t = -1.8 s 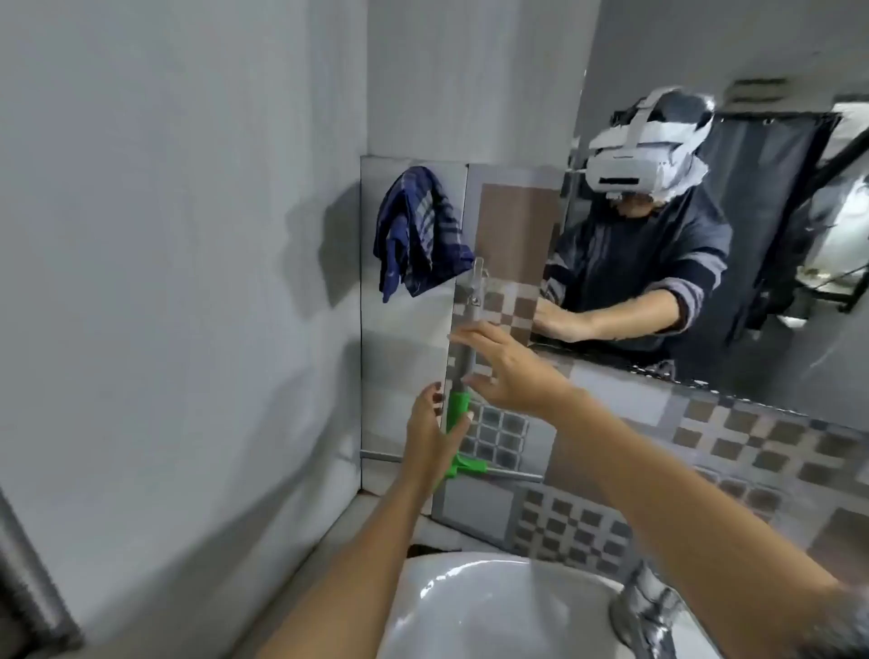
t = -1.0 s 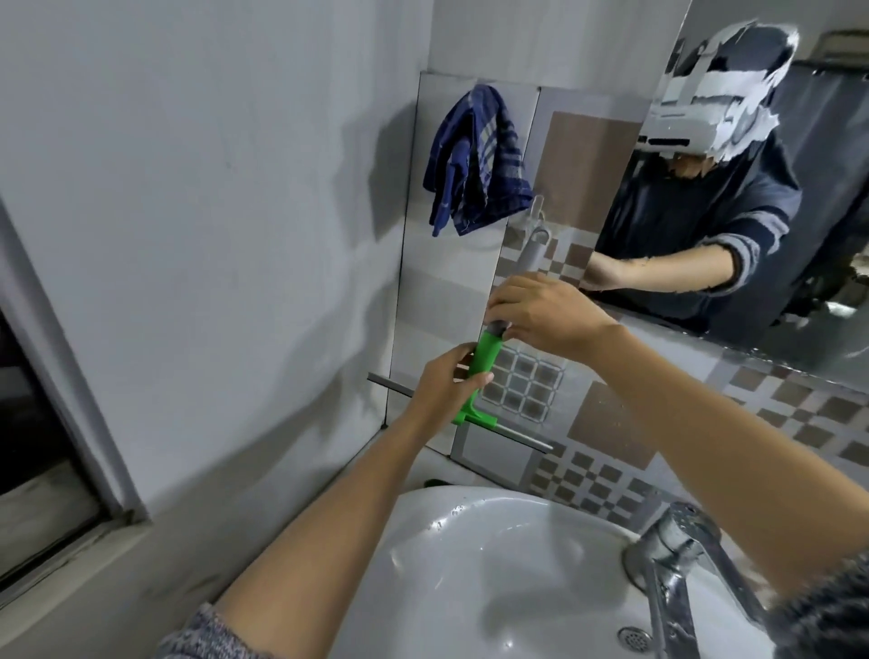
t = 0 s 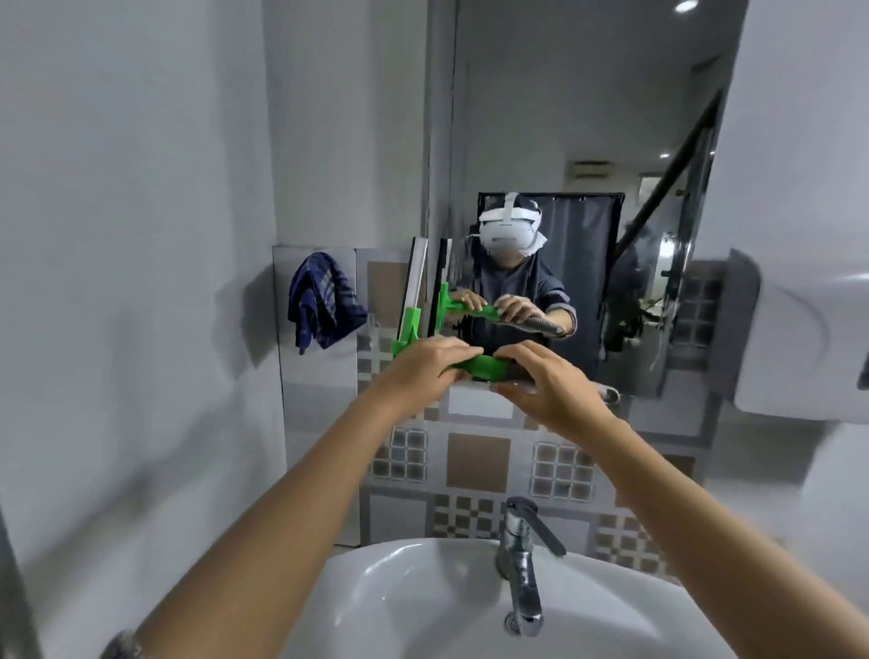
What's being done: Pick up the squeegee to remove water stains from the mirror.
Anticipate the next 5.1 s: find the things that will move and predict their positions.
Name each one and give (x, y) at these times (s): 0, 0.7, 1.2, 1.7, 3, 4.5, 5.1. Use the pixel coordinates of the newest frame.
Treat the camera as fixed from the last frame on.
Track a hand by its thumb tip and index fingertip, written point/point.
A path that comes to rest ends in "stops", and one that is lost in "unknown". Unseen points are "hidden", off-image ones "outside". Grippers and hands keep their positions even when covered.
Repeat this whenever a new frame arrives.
green and grey squeegee: (482, 365) (519, 177) (494, 75) (486, 55) (599, 56) (698, 106) (653, 136)
left hand: (458, 365)/(479, 337) (482, 212)/(473, 187) (465, 250)/(435, 215) (469, 252)/(438, 214) (469, 252)/(436, 219) (470, 254)/(436, 223) (465, 267)/(438, 222)
right hand: (495, 386)/(496, 353) (548, 202)/(542, 167) (525, 87)/(517, 56) (521, 65)/(506, 31) (648, 63)/(630, 28) (718, 145)/(718, 117) (642, 167)/(658, 152)

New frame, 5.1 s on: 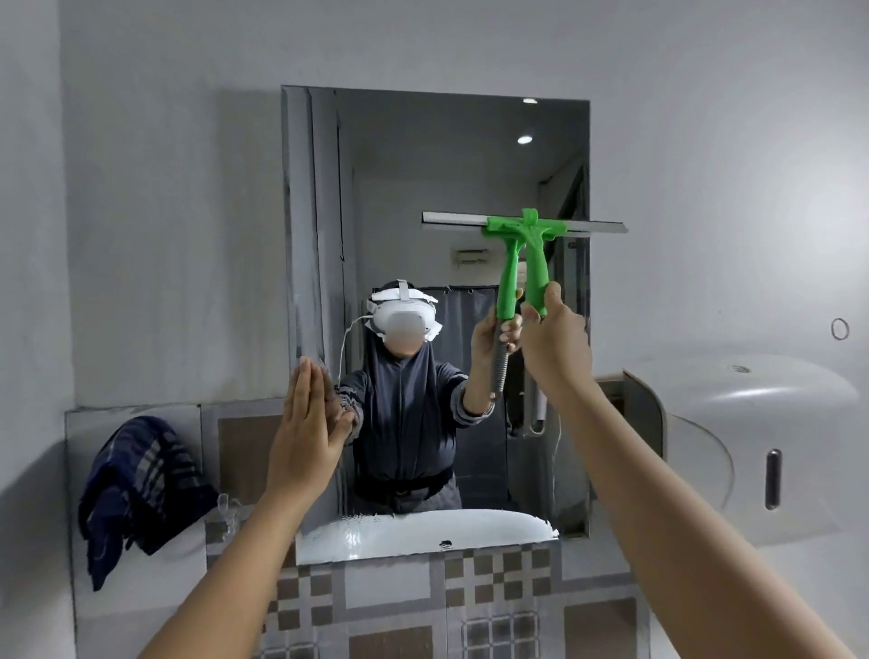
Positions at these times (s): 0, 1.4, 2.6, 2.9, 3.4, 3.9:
green and grey squeegee: (536, 272) (388, 301) (398, 329) (424, 328) (471, 338) (526, 364)
left hand: (352, 414)/(313, 363) (327, 446)/(304, 385) (330, 438)/(301, 389) stops
right hand: (532, 302)/(544, 285) (361, 323)/(395, 319) (398, 369)/(421, 330) (440, 360)/(445, 320) (494, 367)/(492, 326) (549, 401)/(547, 356)

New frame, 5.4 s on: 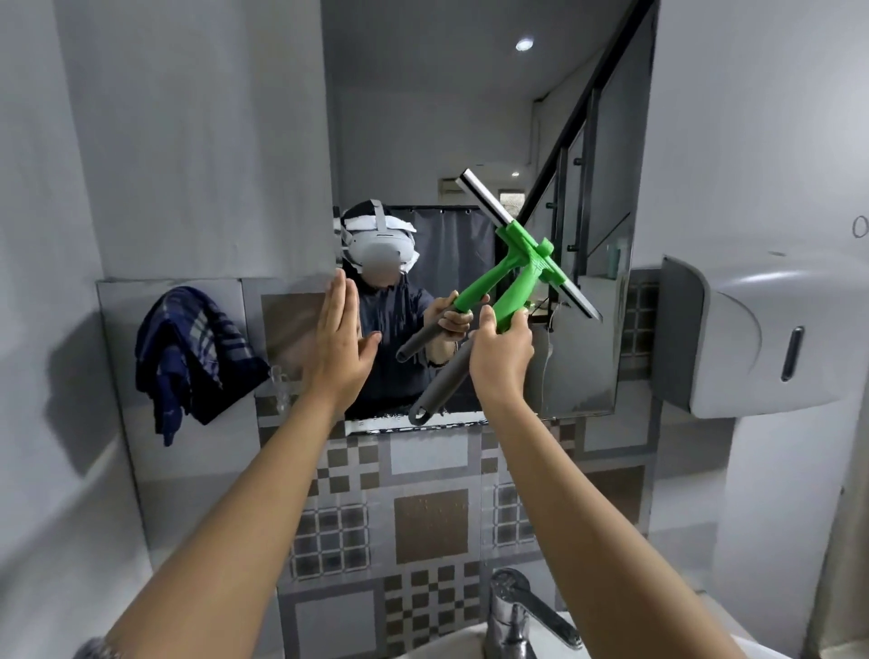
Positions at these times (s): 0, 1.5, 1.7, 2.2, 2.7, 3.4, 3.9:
green and grey squeegee: (516, 295) (453, 326) (463, 326) (506, 316) (578, 349) (564, 379) (526, 385)
left hand: (378, 333)/(347, 278) (374, 367)/(342, 319) (375, 370)/(338, 324) (377, 375)/(339, 326) (377, 375)/(338, 324) (362, 360)/(338, 308) (354, 332)/(336, 277)
right hand: (490, 306)/(502, 307) (443, 365)/(470, 330) (462, 368)/(483, 330) (531, 349)/(534, 306) (588, 386)/(600, 343) (553, 409)/(568, 384) (500, 402)/(507, 407)

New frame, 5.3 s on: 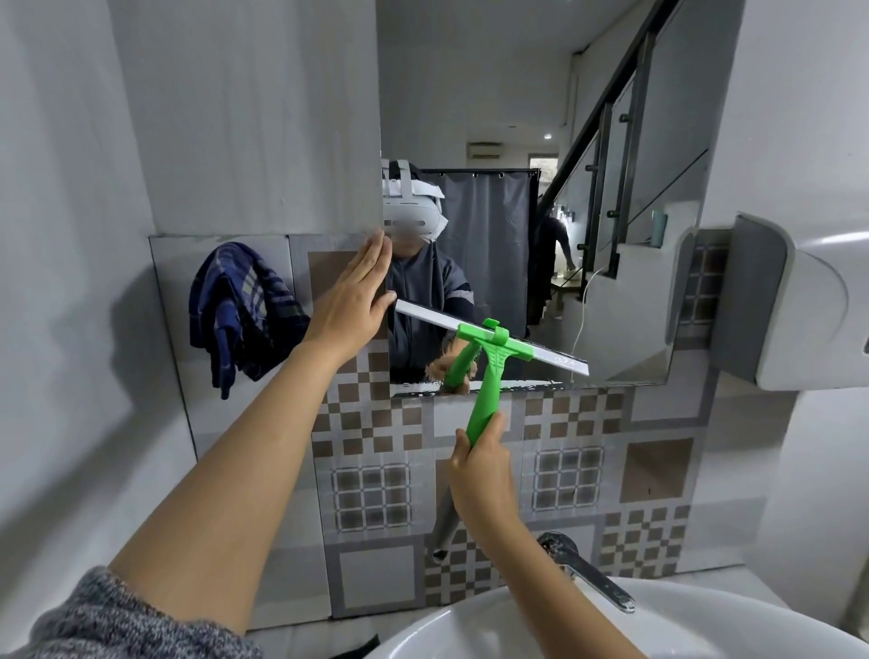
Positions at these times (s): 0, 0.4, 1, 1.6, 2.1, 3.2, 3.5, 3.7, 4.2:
green and grey squeegee: (487, 398) (487, 404) (506, 406) (598, 397) (642, 415) (628, 418) (571, 432) (525, 446) (490, 472)
left hand: (393, 290)/(386, 232) (392, 288)/(383, 233) (401, 298)/(383, 248) (419, 308)/(386, 266) (419, 307)/(387, 266) (416, 316)/(386, 265) (414, 317)/(386, 264) (410, 320)/(386, 266) (400, 330)/(385, 275)
right hand: (459, 430)/(485, 409) (463, 441)/(487, 421) (504, 448)/(518, 414) (608, 423)/(606, 382) (643, 444)/(655, 415) (619, 436)/(618, 446) (554, 450)/(559, 456) (514, 468)/(523, 465) (488, 500)/(498, 484)

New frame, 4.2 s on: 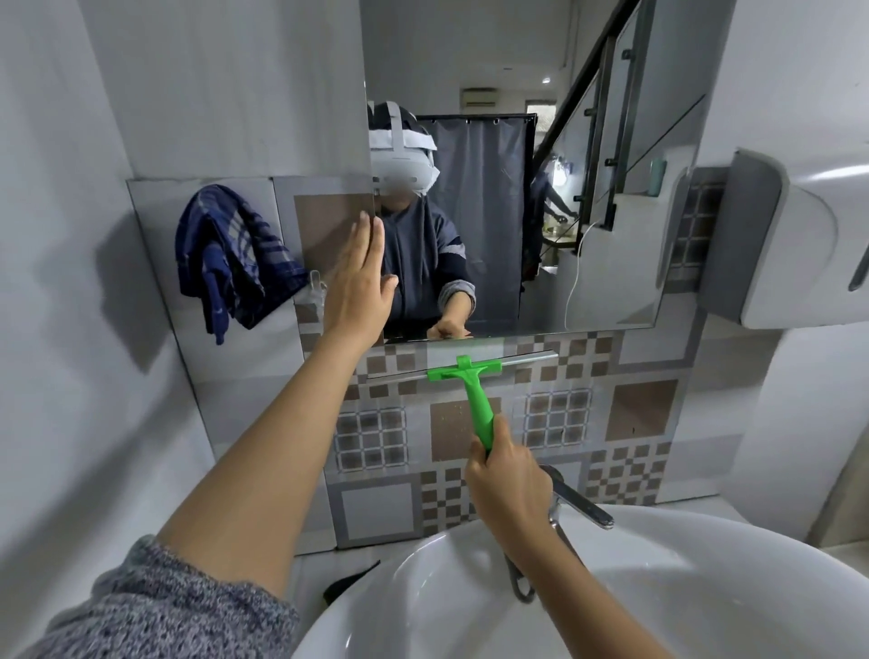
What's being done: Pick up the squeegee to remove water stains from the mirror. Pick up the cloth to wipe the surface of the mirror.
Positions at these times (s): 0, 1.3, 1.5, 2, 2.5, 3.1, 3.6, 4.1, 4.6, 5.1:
green and grey squeegee: (481, 409) (492, 348) (464, 341) (379, 392) (317, 445) (331, 442) (335, 432) stops
blue plaid cloth: (234, 257) (234, 257) (234, 257) (234, 257) (234, 257) (234, 257) (234, 257) (245, 262) (232, 235) (419, 240)
left hand: (392, 276)/(375, 219) (482, 374)/(464, 337) (455, 369)/(435, 338) (381, 412)/(373, 374) (325, 478)/(309, 434) (335, 469)/(321, 431) (236, 371)/(213, 343) (235, 207)/(231, 189) (184, 172)/(189, 156) (406, 149)/(425, 137)
right hand: (480, 435)/(489, 421) (514, 348)/(519, 302) (486, 337)/(505, 278) (382, 365)/(419, 302) (314, 434)/(328, 370) (327, 433)/(332, 377) (333, 328)/(336, 289) (247, 216)/(233, 187) (240, 187)/(224, 157) (426, 160)/(433, 109)

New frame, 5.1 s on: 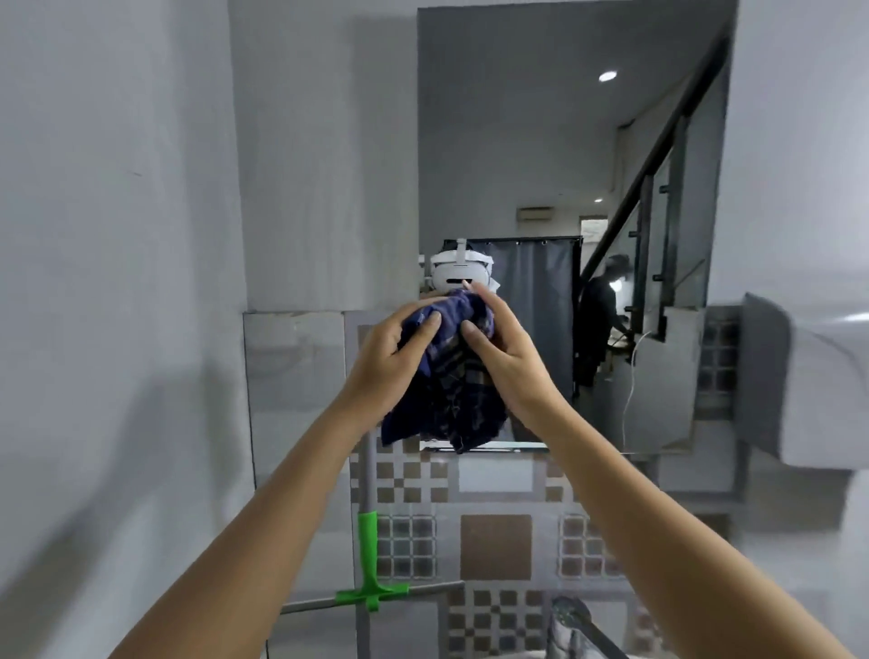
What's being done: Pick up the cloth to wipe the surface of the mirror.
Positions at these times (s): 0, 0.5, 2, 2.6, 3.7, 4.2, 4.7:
blue plaid cloth: (448, 370) (616, 347) (532, 181) (533, 161) (556, 84) (656, 108) (506, 137)
left hand: (435, 313)/(451, 301) (599, 343)/(585, 303) (512, 162)/(494, 132) (459, 202)/(439, 158) (463, 200)/(439, 159) (458, 217)/(434, 185) (452, 256)/(430, 213)
right hand: (450, 319)/(460, 280) (628, 298)/(625, 259) (543, 139)/(546, 111) (515, 128)/(558, 84) (540, 49)/(561, 2) (660, 70)/(702, 39) (484, 104)/(507, 63)

